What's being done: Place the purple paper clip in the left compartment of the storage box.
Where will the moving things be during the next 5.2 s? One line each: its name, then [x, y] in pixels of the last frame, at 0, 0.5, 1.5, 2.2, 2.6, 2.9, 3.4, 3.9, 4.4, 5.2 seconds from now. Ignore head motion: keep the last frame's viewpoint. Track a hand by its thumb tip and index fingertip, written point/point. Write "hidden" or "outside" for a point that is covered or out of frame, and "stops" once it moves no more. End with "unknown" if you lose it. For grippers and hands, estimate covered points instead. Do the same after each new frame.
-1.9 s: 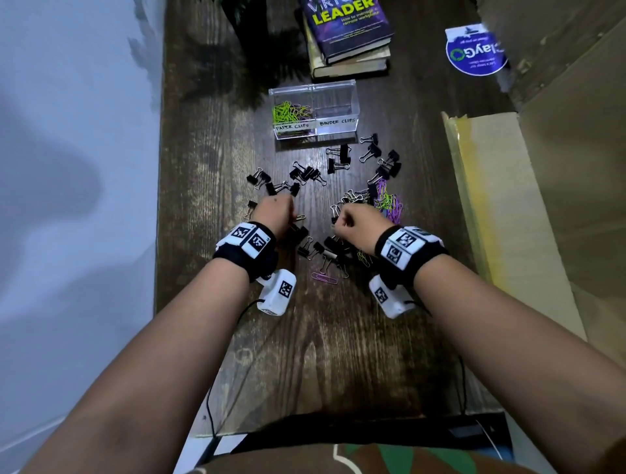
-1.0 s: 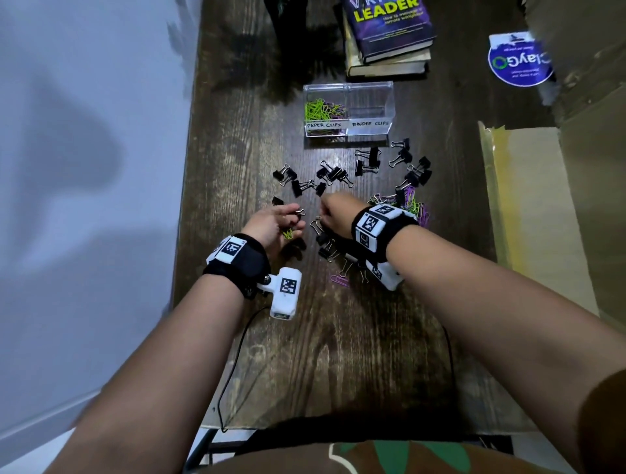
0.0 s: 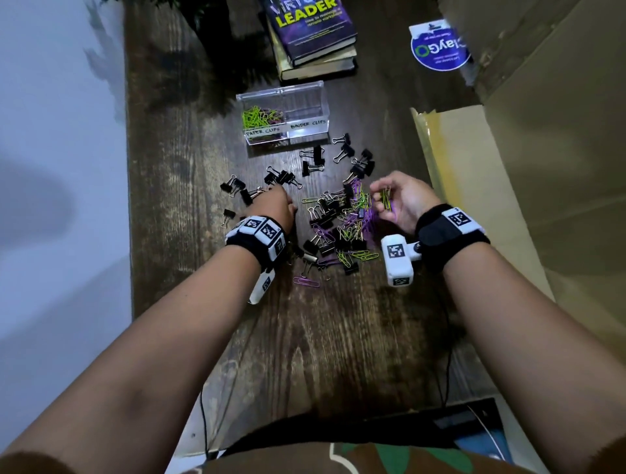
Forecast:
small bunch of green and purple paper clips: [386, 198] [384, 197] [381, 193] [333, 144] [293, 105] [274, 98] [264, 107] [254, 117] hidden hidden
left hand: [296, 204]/[288, 206] [297, 207]/[280, 202] [310, 203]/[304, 195] [267, 102]/[261, 112] [271, 109]/[264, 110] [258, 91]/[265, 88] [235, 93]/[249, 85] [258, 203]/[264, 198] [310, 247]/[310, 231] [303, 265]/[300, 257]
right hand: [379, 182]/[372, 189] [370, 203]/[378, 217] [371, 203]/[374, 196] [335, 146]/[326, 152] [297, 113]/[292, 117] [274, 104]/[275, 101] [267, 110]/[260, 103] [263, 109]/[251, 101] [355, 229]/[353, 223] [306, 215]/[306, 210]

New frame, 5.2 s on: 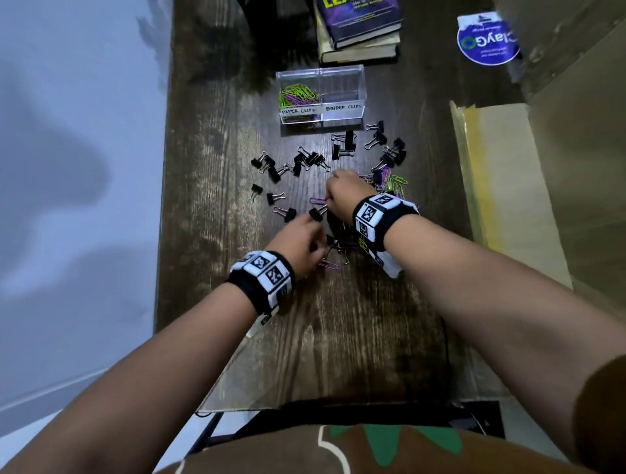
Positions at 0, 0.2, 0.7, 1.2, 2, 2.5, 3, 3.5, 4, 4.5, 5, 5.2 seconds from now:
bunch of purple paper clips: [318, 201] [330, 181] [401, 234] hidden hidden [401, 219] [410, 220] [420, 220] [429, 221] [405, 217] [417, 209] [423, 207]
left hand: [324, 245]/[321, 237] [328, 265]/[324, 256] [342, 236]/[343, 229] [341, 234]/[336, 233] [365, 247]/[347, 233] [351, 226]/[347, 230] [342, 227]/[361, 226] [371, 225]/[364, 214] [355, 239]/[362, 223] [355, 234]/[351, 226] [353, 205]/[356, 205] [364, 203]/[381, 206]
right hand: [331, 197]/[331, 193] [337, 182]/[339, 185] [391, 224]/[394, 226] [364, 245]/[365, 245] [384, 240]/[384, 238] [395, 224]/[392, 222] [393, 237]/[402, 250] [381, 243]/[384, 240] [435, 209]/[420, 206] [396, 222]/[404, 229] [405, 218]/[419, 210] [417, 214]/[414, 198]

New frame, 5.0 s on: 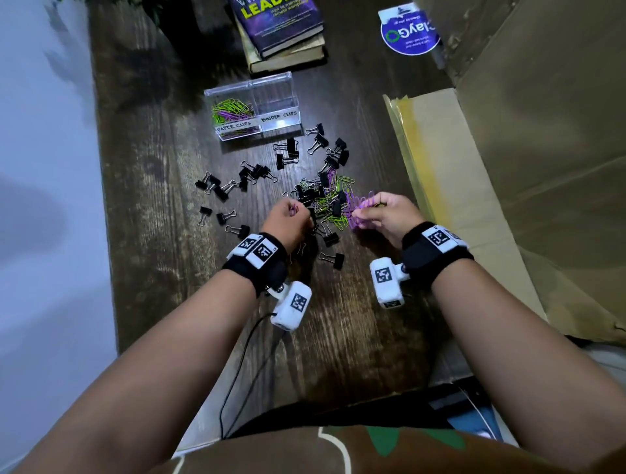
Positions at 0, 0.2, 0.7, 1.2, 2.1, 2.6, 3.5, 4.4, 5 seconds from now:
bunch of purple paper clips: [365, 207] [370, 204] [363, 208] [347, 209] [262, 98] [229, 103] hidden hidden hidden
left hand: [304, 212]/[305, 212] [314, 208]/[329, 209] [343, 211]/[341, 203] [316, 195]/[311, 200] [232, 112]/[226, 107] [207, 103]/[211, 96] [298, 183]/[295, 175] [292, 220]/[286, 209] [296, 193]/[286, 186]
right hand: [356, 217]/[366, 208] [367, 212]/[360, 196] [354, 220]/[364, 208] [347, 217]/[351, 213] [266, 91]/[264, 104] [220, 82]/[223, 82] [346, 186]/[346, 180] [364, 169]/[361, 177] [330, 184]/[335, 195]

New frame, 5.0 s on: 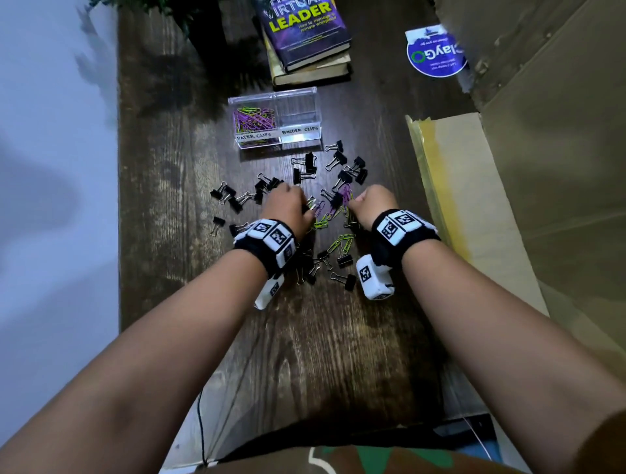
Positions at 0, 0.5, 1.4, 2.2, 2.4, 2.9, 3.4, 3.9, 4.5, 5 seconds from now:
bunch of green and purple paper clips: [376, 205] [366, 203] [400, 209] [378, 202] [396, 201] [373, 224] [374, 215] [376, 205] hidden hidden
left hand: [311, 209]/[301, 201] [332, 210]/[325, 194] [357, 204]/[336, 191] [325, 198]/[330, 185] [319, 201]/[332, 191] [328, 187]/[341, 193] [355, 207]/[339, 199] [310, 198]/[310, 197] [292, 193]/[285, 192] [259, 178]/[266, 189]
right hand: [347, 202]/[351, 214] [364, 212]/[362, 192] [392, 183]/[395, 206] [368, 205]/[371, 210] [391, 209]/[380, 200] [372, 233]/[369, 222] [375, 227]/[380, 229] [365, 189]/[362, 194] [347, 211]/[346, 216] [322, 192]/[322, 202]

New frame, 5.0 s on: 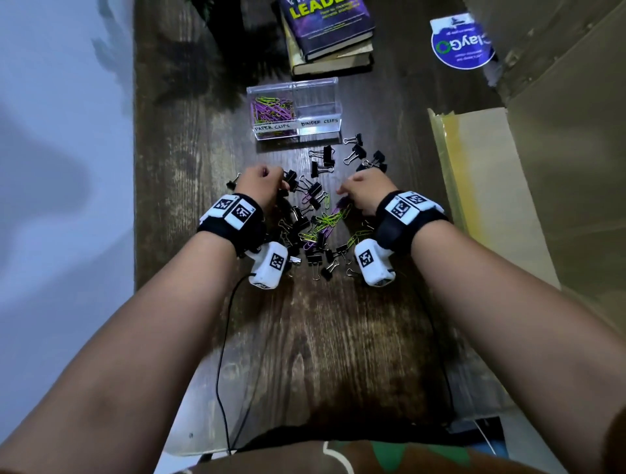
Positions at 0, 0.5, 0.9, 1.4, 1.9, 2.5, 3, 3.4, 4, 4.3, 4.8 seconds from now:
bunch of green and purple paper clips: hidden hidden hidden hidden hidden hidden [374, 191] [358, 182] [334, 168] [285, 103] [251, 98]
few green and purple paper clips: hidden hidden hidden [288, 181] hidden hidden hidden hidden [282, 104] [276, 103] hidden
left hand: [276, 171]/[283, 182] [277, 186]/[278, 183] [290, 177]/[289, 182] [282, 177]/[290, 178] [286, 178]/[282, 202] [333, 218]/[327, 202] [326, 198]/[320, 203] [269, 127]/[273, 142] [278, 104]/[276, 99] [266, 95]/[267, 79] [213, 167]/[219, 159]
right hand: [341, 186]/[340, 197] [306, 195]/[316, 184] [306, 178]/[312, 188] [317, 171]/[325, 179] [324, 201]/[334, 204] [337, 201]/[346, 205] [372, 187]/[359, 185] [347, 222]/[347, 211] [330, 173]/[334, 177] [286, 106]/[290, 116] [256, 100]/[250, 90]

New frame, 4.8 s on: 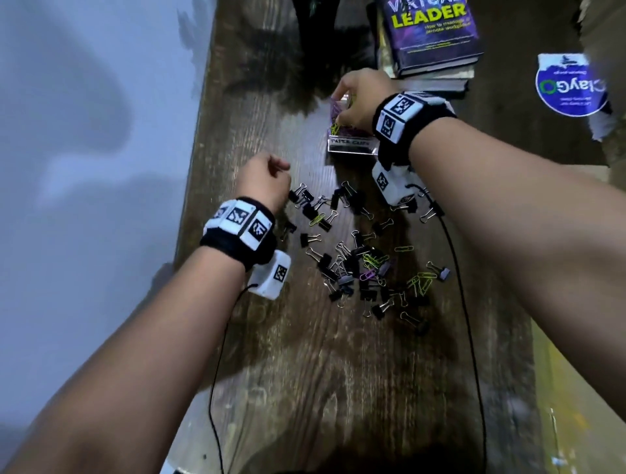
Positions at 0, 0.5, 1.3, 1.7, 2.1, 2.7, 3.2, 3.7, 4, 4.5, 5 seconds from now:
bunch of green and purple paper clips: [339, 109] [353, 119] hidden hidden hidden hidden hidden hidden hidden hidden hidden
black binder clip: hidden hidden hidden hidden [416, 253] [439, 242] stops
few purple paper clips: hidden hidden hidden hidden hidden [360, 246] [373, 253] [345, 239] hidden hidden hidden
left hand: [280, 174]/[289, 167] [310, 224]/[309, 218] [317, 223]/[319, 216] [367, 254]/[361, 258] [372, 270]/[368, 268] [355, 256]/[362, 236] [384, 263]/[375, 253] [349, 244]/[348, 239] [363, 254]/[361, 251] [372, 272]/[362, 261] [341, 237]/[348, 244]
right hand: [343, 112]/[337, 98] [398, 110]/[383, 105] [413, 252]/[408, 246] [383, 267]/[390, 258] [411, 255]/[420, 246] [389, 269]/[390, 259] [394, 275]/[400, 259] [419, 254]/[409, 247] [387, 261]/[389, 258] [399, 247]/[393, 243] [383, 269]/[387, 267]

